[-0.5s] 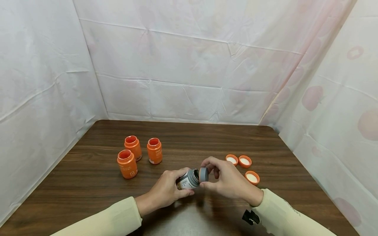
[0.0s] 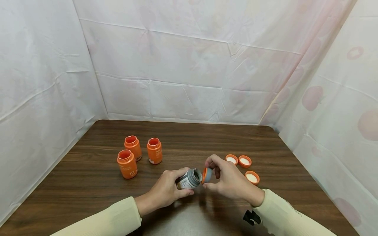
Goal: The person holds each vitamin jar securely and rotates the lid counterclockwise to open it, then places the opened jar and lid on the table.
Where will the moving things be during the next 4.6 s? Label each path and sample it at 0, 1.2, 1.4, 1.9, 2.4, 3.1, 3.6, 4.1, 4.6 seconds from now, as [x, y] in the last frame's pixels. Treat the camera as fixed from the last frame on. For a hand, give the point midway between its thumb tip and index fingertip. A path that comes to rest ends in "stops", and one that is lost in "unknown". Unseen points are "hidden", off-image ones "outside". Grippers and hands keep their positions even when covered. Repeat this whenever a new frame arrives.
gray vitamin jar: [190, 179] [190, 179] [190, 179] [186, 177] [181, 174] [175, 172] [170, 171] stops
gray lid with orange and white inside: [207, 175] [209, 177] [210, 177] [212, 178] [217, 176] [227, 175] [233, 174] [236, 176] [236, 177]
left hand: [194, 187] [194, 186] [194, 185] [190, 181] [185, 178] [178, 175] [174, 174] [172, 174] [171, 173]
right hand: [204, 179] [207, 180] [208, 180] [212, 181] [218, 179] [228, 178] [234, 177] [236, 177] [236, 179]

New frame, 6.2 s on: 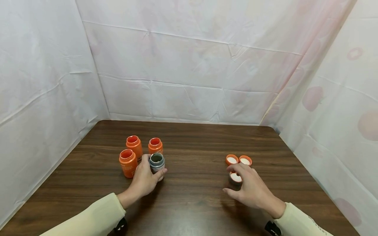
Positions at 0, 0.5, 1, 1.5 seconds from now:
left hand: [157, 164] [158, 160] [157, 156] [154, 151]
right hand: [225, 182] [226, 179] [228, 172] [233, 166]

